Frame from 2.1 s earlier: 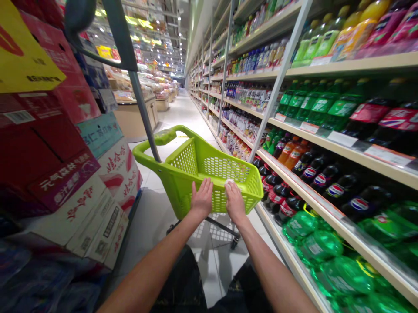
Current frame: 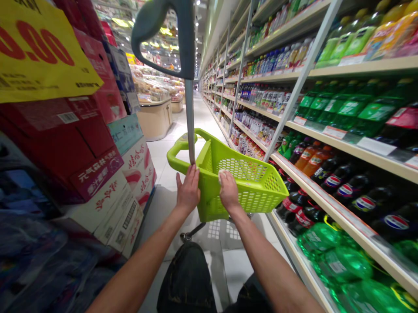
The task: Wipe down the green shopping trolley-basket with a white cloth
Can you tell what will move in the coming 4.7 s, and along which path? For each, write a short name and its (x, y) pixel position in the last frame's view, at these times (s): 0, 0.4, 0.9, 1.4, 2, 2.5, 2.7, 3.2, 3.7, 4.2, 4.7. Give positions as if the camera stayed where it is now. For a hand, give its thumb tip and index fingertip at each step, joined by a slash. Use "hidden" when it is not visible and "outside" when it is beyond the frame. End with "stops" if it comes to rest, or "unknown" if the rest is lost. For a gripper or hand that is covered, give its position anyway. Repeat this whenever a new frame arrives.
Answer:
white cloth: (221, 177) (234, 179) (243, 182) (268, 189) (276, 191) (239, 184) (240, 183) (185, 174) (184, 177) (191, 172) (215, 171)
left hand: (196, 187)/(199, 169) (210, 187)/(214, 172) (223, 195)/(228, 181) (231, 198)/(235, 184) (238, 201)/(242, 188) (217, 195)/(221, 181) (199, 193)/(203, 176) (173, 207)/(177, 187) (174, 211)/(176, 189) (178, 200)/(179, 180) (198, 197)/(200, 177)
right hand: (222, 182)/(217, 174) (236, 188)/(230, 180) (246, 192)/(241, 184) (269, 200)/(262, 189) (275, 203)/(269, 192) (247, 198)/(239, 187) (238, 195)/(231, 183) (186, 192)/(178, 187) (187, 193)/(179, 188) (193, 189)/(186, 183) (213, 187)/(207, 180)

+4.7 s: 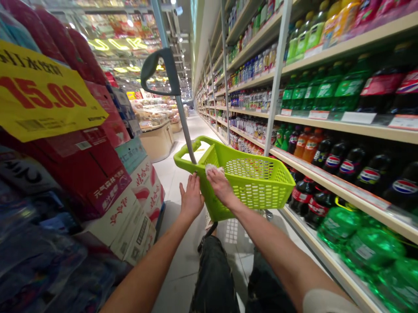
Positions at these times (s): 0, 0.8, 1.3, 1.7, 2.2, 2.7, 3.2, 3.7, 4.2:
white cloth: (211, 170) (230, 179) (250, 180) (257, 189) (271, 184) (284, 181) (296, 186) (277, 184) (265, 192)
left hand: (199, 195)/(198, 177) (215, 199)/(217, 182) (233, 200)/(235, 184) (243, 203)/(245, 187) (254, 204)/(258, 189) (265, 207)/(271, 190) (269, 208)/(275, 191) (258, 205)/(264, 190) (248, 203)/(253, 188)
right hand: (212, 184)/(205, 179) (233, 193)/(225, 188) (253, 195)/(244, 187) (260, 200)/(252, 193) (275, 201)/(266, 193) (286, 199)/(278, 190) (301, 203)/(290, 193) (283, 201)/(274, 192) (270, 204)/(261, 197)

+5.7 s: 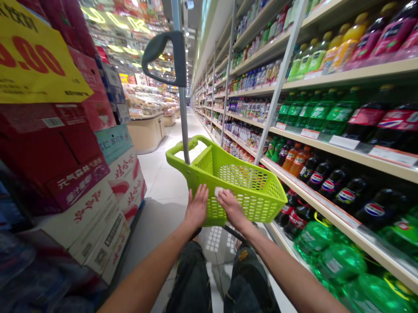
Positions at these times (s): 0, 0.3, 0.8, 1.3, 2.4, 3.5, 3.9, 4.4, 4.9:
white cloth: (219, 192) (213, 193) (195, 186) (190, 186) (238, 180) (268, 187) (251, 184) (251, 185) (240, 183)
left hand: (204, 204)/(208, 190) (196, 203)/(200, 188) (181, 203)/(185, 185) (173, 198)/(176, 179) (213, 187)/(218, 176) (215, 190)/(218, 178) (215, 191)/(219, 178) (215, 193)/(219, 179) (209, 189)/(213, 177)
right hand: (222, 202)/(215, 198) (215, 199)/(208, 196) (196, 194)/(191, 191) (192, 194)/(186, 190) (240, 191)/(232, 183) (270, 197)/(263, 187) (258, 196)/(248, 185) (251, 193)/(244, 183) (241, 190)/(234, 180)

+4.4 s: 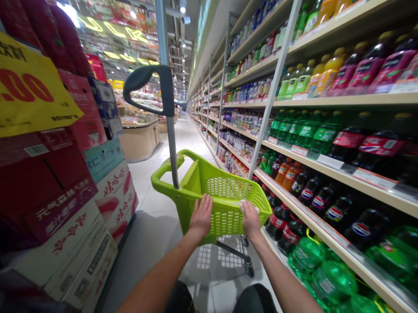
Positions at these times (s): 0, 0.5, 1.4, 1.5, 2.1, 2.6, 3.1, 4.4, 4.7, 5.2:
green shopping trolley-basket: (211, 196) (211, 196) (211, 196) (211, 196) (211, 196) (211, 196) (218, 197) (220, 196) (213, 195) (205, 197)
white cloth: (244, 204) (233, 203) (172, 176) (171, 148) (171, 155) (175, 183) (197, 188) (229, 197) (228, 199) (219, 200)
left hand: (207, 215)/(212, 199) (201, 211)/(206, 197) (163, 202)/(166, 184) (163, 203)/(166, 184) (163, 203)/(167, 183) (165, 204)/(169, 184) (182, 207)/(181, 188) (218, 212)/(213, 194) (224, 211)/(217, 192) (222, 209)/(215, 192)
right hand: (243, 213)/(236, 202) (233, 210)/(227, 199) (174, 181)/(165, 169) (171, 163)/(162, 152) (175, 175)/(163, 172) (181, 194)/(170, 189) (201, 195)/(192, 188) (234, 203)/(227, 195) (236, 203)/(227, 195) (232, 211)/(220, 200)

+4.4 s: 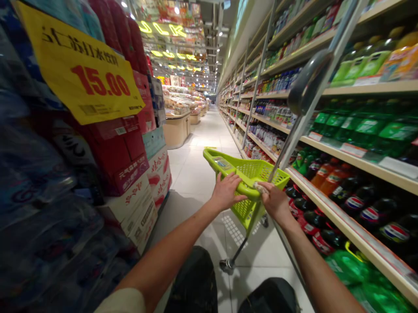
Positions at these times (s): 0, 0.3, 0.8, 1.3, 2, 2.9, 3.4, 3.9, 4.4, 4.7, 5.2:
green shopping trolley-basket: (251, 183) (245, 181) (238, 182) (236, 182) (235, 182) (238, 182) (244, 184) (247, 184) (247, 184) (249, 183) (250, 182)
white cloth: (260, 187) (259, 188) (251, 186) (258, 184) (259, 186) (224, 167) (278, 186) (274, 186) (281, 189) (261, 176) (261, 177)
left hand: (248, 198)/(244, 181) (254, 198)/(249, 180) (252, 196)/(246, 179) (263, 186)/(263, 180) (255, 192)/(261, 185) (219, 172)/(224, 166) (274, 193)/(280, 189) (267, 193)/(272, 188) (277, 195)/(280, 191) (261, 184)/(267, 180) (253, 181)/(259, 176)
right hand: (265, 192)/(257, 184) (267, 192)/(258, 184) (263, 198)/(252, 187) (267, 181)/(272, 167) (267, 184)/(273, 169) (269, 193)/(273, 178) (283, 196)/(290, 181) (282, 196)/(287, 181) (288, 195)/(291, 180) (289, 189)/(291, 175) (276, 184)/(278, 171)

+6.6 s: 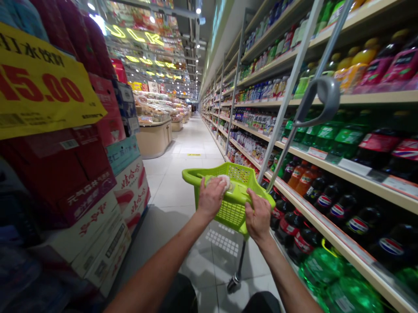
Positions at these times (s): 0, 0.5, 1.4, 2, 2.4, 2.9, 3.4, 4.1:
green shopping trolley-basket: (228, 194) (229, 195) (231, 196) (231, 195) (226, 199) (227, 201) stops
white cloth: (223, 182) (225, 184) (214, 183) (216, 192) (244, 210) (255, 216) (259, 210) (241, 202)
left hand: (224, 191)/(228, 184) (225, 193)/(229, 186) (216, 185)/(216, 183) (214, 197)/(219, 192) (242, 219)/(245, 209) (248, 222)/(253, 212) (253, 218)/(258, 209) (238, 205)/(241, 201)
right hand: (247, 203)/(247, 189) (251, 205)/(250, 192) (260, 201)/(259, 190) (242, 202)/(241, 191) (261, 209)/(257, 197) (269, 222)/(261, 213) (280, 224)/(273, 213) (287, 221)/(281, 213)

